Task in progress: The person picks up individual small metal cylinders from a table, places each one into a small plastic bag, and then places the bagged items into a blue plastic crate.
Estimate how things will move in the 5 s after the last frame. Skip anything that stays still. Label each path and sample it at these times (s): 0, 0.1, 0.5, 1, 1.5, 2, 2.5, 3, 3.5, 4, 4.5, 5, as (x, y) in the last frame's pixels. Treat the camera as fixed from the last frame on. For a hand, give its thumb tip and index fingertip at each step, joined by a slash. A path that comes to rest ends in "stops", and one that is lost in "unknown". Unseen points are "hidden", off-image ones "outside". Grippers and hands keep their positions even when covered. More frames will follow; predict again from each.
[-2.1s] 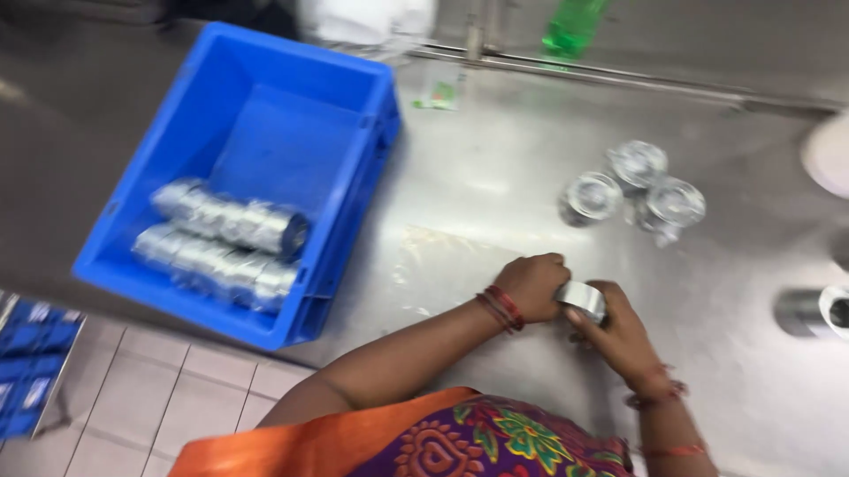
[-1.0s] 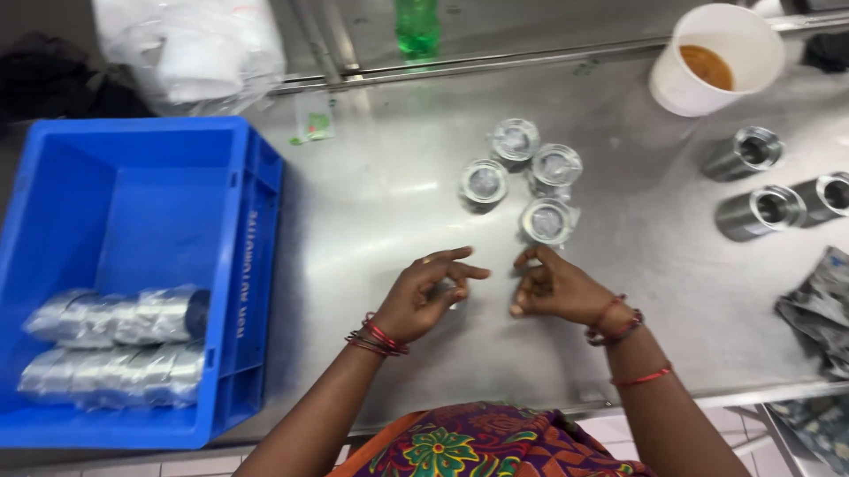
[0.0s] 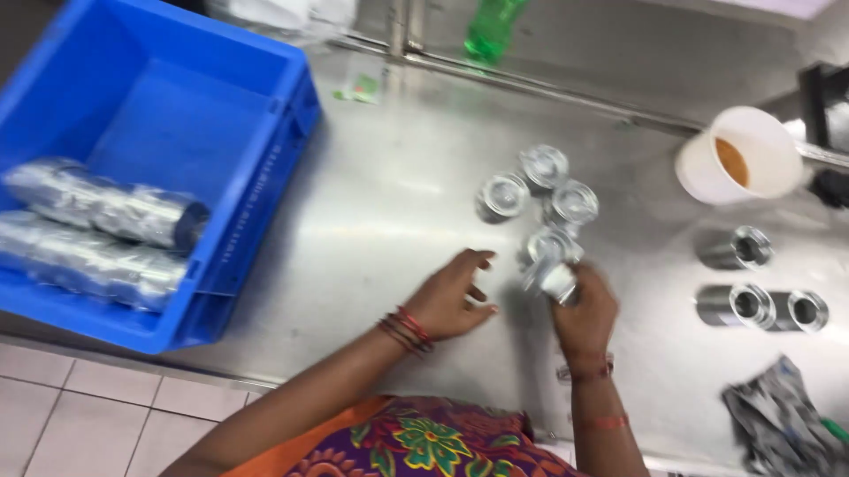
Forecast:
blue plastic crate: (146, 172) (146, 172) (146, 172) (146, 172) (146, 172) (146, 172) (171, 189) (166, 180) stops
stack of small plastic bags: hidden hidden hidden hidden hidden hidden hidden hidden hidden hidden (332, 33) (352, 166)
small metal cylinder: (549, 248) (549, 248) (550, 240) (203, 221) (179, 243) (158, 223) stops
small metal cylinder: (556, 280) (578, 248) (560, 230) (243, 225) (207, 250) (182, 225) stops
left hand: (491, 307)/(493, 259) (477, 304)/(479, 256) (197, 198)/(198, 171) (191, 262)/(231, 227) (156, 261)/(244, 230) (160, 177)/(187, 175) (119, 216)/(148, 216) (93, 212)/(126, 203) (78, 219)/(115, 203) (84, 218)/(117, 199) (103, 160)/(124, 121) (213, 136)/(283, 139)
right hand: (539, 283)/(551, 265) (575, 266)/(582, 248) (523, 257)/(578, 213) (203, 257)/(224, 190) (190, 263)/(209, 220) (219, 184)/(221, 161) (236, 133)/(277, 119) (281, 34)/outside (318, 33)/(355, 34) outside (365, 38)/(367, 8) (432, 184)/(444, 162)

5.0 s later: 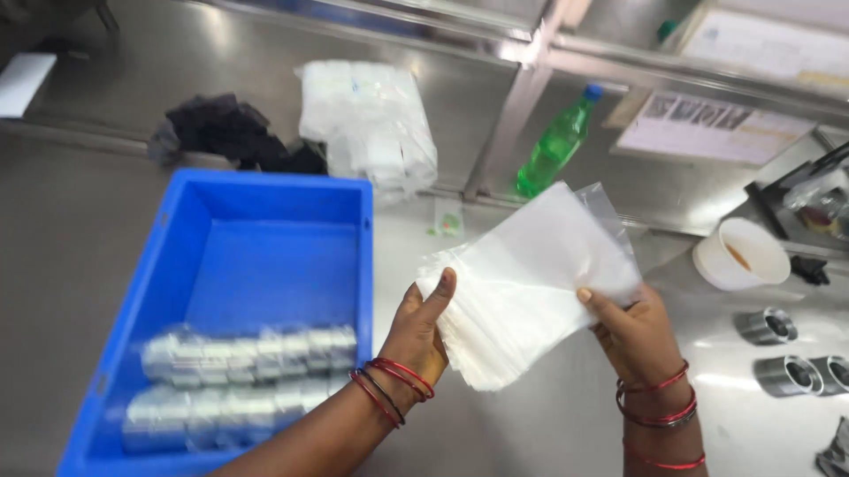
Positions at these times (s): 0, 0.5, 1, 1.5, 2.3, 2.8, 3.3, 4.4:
stack of small plastic bags: (524, 285) (612, 393) (566, 402) (571, 394) stops
small metal cylinder: (785, 375) (785, 375) (785, 375) (746, 409) (705, 399) (742, 388) (710, 380) (758, 327)
small metal cylinder: (765, 326) (765, 326) (765, 326) (765, 326) (765, 326) (765, 326) (765, 326) (718, 362)
left hand: (459, 274)/(458, 269) (572, 379)/(560, 368) (501, 437)/(555, 423) (633, 410)/(632, 403) (627, 388)/(626, 381) (721, 375)/(721, 367) (621, 375)/(622, 366) (626, 388)/(622, 383)
right hand: (584, 293)/(581, 276) (666, 392)/(640, 364) (671, 403)/(654, 383) (724, 423)/(751, 395) (686, 421)/(668, 365) (659, 416)/(671, 362) (659, 397)/(652, 379) (722, 385)/(720, 344)

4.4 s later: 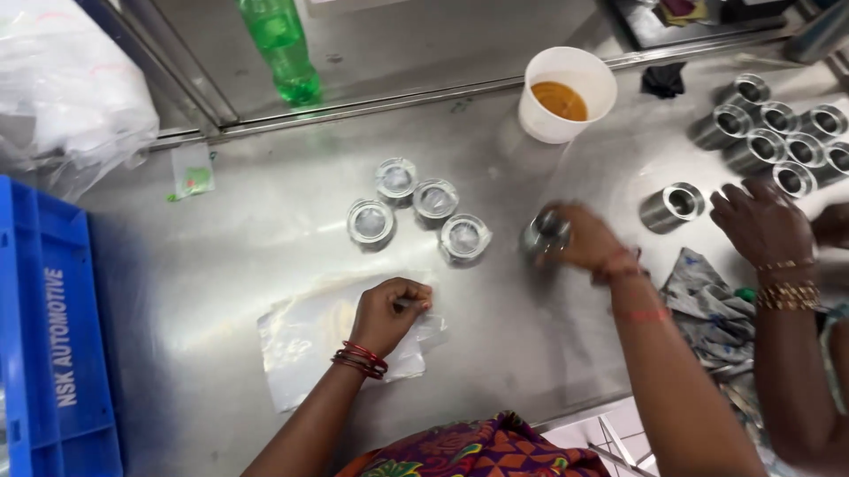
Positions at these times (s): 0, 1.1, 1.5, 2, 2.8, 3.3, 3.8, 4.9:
bagged metal cylinder: (370, 224) (370, 224) (370, 224) (370, 224) (370, 224) (370, 224) (380, 223) (352, 199)
bagged metal cylinder: (395, 180) (395, 180) (395, 180) (395, 180) (395, 180) (395, 180) (395, 180) (334, 193)
small metal cylinder: (547, 235) (461, 292) (462, 286) (470, 253) (470, 253) (470, 253) (470, 253) (467, 244)
small metal cylinder: (671, 208) (671, 208) (671, 208) (671, 208) (476, 302) (435, 308) (476, 240) (456, 231)
left hand: (427, 304)/(424, 300) (447, 305)/(441, 280) (444, 299)/(443, 278) (435, 343)/(437, 334) (447, 324)/(450, 314) (430, 326)/(423, 295) (408, 249)/(380, 192) (360, 217)/(338, 183)
right hand: (543, 262)/(543, 215) (451, 294)/(464, 279) (452, 307)/(461, 282) (557, 244)/(548, 208) (471, 327)/(471, 295) (439, 312)/(452, 295) (489, 249)/(483, 229) (444, 253)/(457, 207)

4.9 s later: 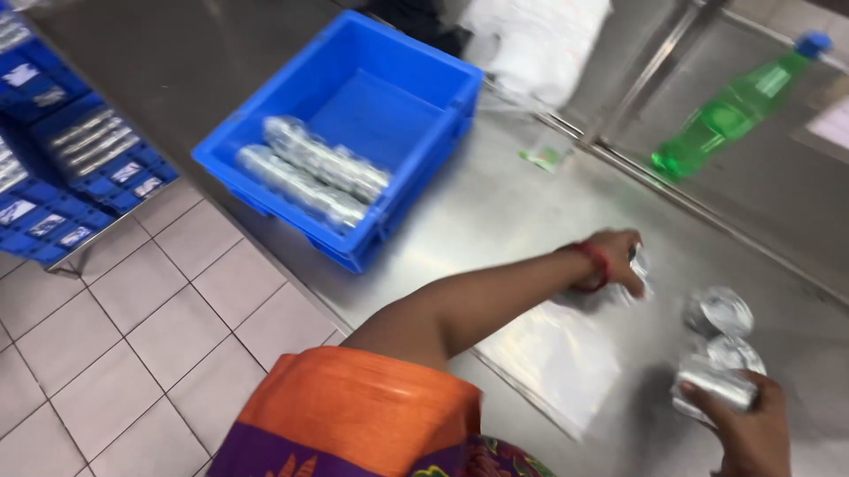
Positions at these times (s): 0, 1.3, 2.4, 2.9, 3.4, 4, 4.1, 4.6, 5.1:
bagged metal cylinder: (718, 313) hidden (704, 294) (391, 123) hidden hidden hidden hidden hidden
small metal cylinder: (734, 358) hidden (683, 311) (372, 107) hidden hidden hidden hidden hidden
small metal cylinder: hidden hidden hidden hidden hidden outside outside outside (642, 448)
left hand: (634, 292)/(638, 253) (362, 138)/(356, 136) (461, 136)/(468, 125) (395, 97)/(397, 138) (416, 127)/(427, 143) (533, 316)/(545, 309) (565, 365)/(577, 362) (610, 409)/(610, 408) (701, 447)/(703, 442)
right hand: (677, 385)/(724, 365) (346, 129)/(369, 130) (671, 306)/(723, 290) (389, 152)/(401, 111) (382, 159)/(409, 139) outside outside outside/(693, 473) (636, 450)/(668, 420)

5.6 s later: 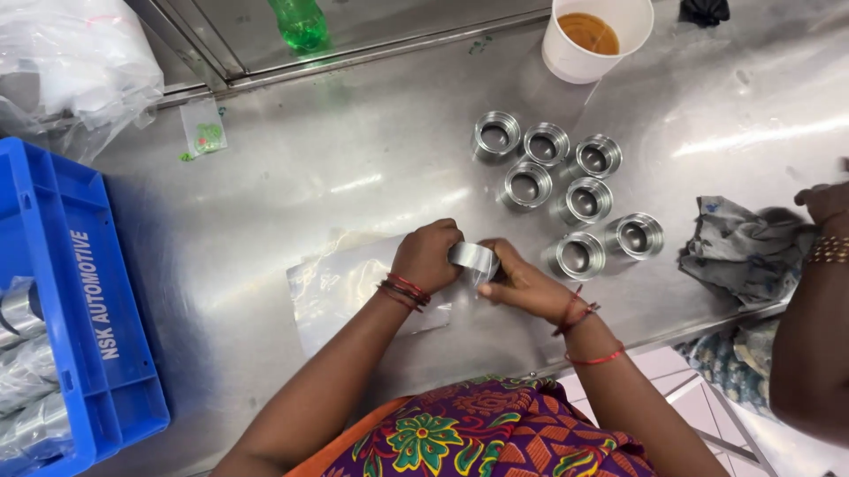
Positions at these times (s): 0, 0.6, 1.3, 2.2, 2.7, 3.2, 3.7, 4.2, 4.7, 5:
small metal cylinder: (474, 258) (375, 137) stops
small metal cylinder: (527, 184) (518, 180) (454, 249) (454, 190) (417, 173) stops
small metal cylinder: (495, 135) (495, 135) (495, 135) (495, 135) (480, 231) (459, 244) (461, 231) (442, 114) stops
small metal cylinder: (545, 144) (545, 144) (545, 144) (545, 144) (545, 144) (545, 144) (545, 144) (539, 143) (488, 239) (443, 229)
left hand: (459, 265)/(458, 251) (443, 258)/(440, 258) (455, 250)/(454, 242) (432, 282)/(431, 283) (431, 252)/(430, 247) (449, 237)/(449, 229) (446, 246)/(442, 233) (426, 252)/(423, 252) (455, 233)/(456, 228) (442, 239)/(443, 232)
right hand: (475, 286)/(476, 252) (494, 205)/(544, 152) (444, 271)/(447, 225) (464, 230)/(454, 190) (475, 255)/(468, 204) (436, 253)/(440, 221) (457, 251)/(463, 235) (525, 175)/(536, 116) (474, 260)/(458, 218) (440, 248)/(442, 209)

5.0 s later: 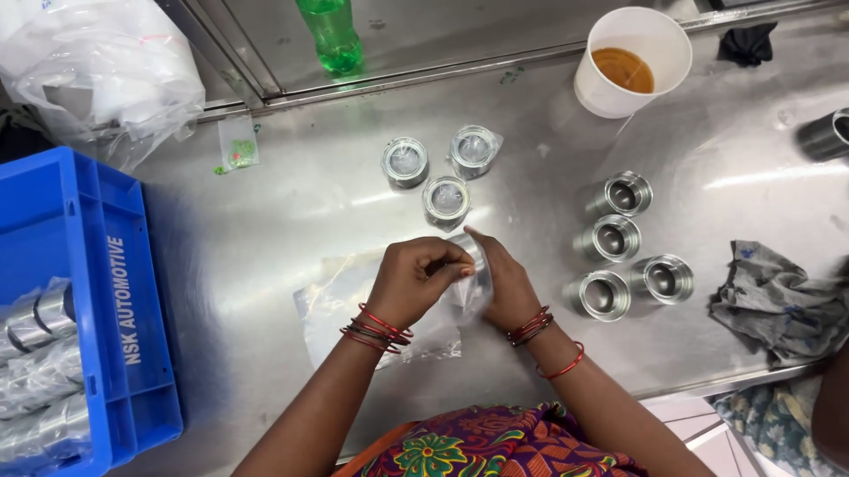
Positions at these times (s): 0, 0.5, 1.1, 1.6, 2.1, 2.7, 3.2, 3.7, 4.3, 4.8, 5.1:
small metal cylinder: (601, 294) (601, 294) (586, 298) (536, 305) (492, 287) (511, 259) (493, 223) stops
small metal cylinder: (470, 258) (476, 246) (496, 168) stops
small metal cylinder: (613, 238) (613, 238) (613, 238) (613, 238) (613, 238) (613, 238) (579, 259) (548, 296) (508, 286) (531, 206) (531, 206)
small metal cylinder: (624, 193) (624, 193) (624, 193) (624, 193) (624, 193) (624, 193) (624, 193) (624, 193) (624, 193) (616, 198) (554, 280)
left hand: (469, 270)/(470, 262) (466, 266)/(456, 253) (466, 297)/(460, 291) (496, 294)/(497, 285) (480, 300)/(478, 270) (459, 322)/(464, 315) (484, 312)/(484, 313) (516, 296)/(522, 294) (492, 291)/(495, 275) (477, 309)/(470, 302) (482, 305)/(482, 299)
right hand: (465, 276)/(468, 237) (477, 270)/(480, 257) (568, 324)/(607, 274) (513, 333)/(505, 279) (501, 284)/(505, 260) (520, 284)/(512, 256) (561, 271)/(612, 221) (527, 339)/(516, 268) (508, 315)/(509, 291) (589, 227)/(616, 158) (556, 302)/(549, 251)

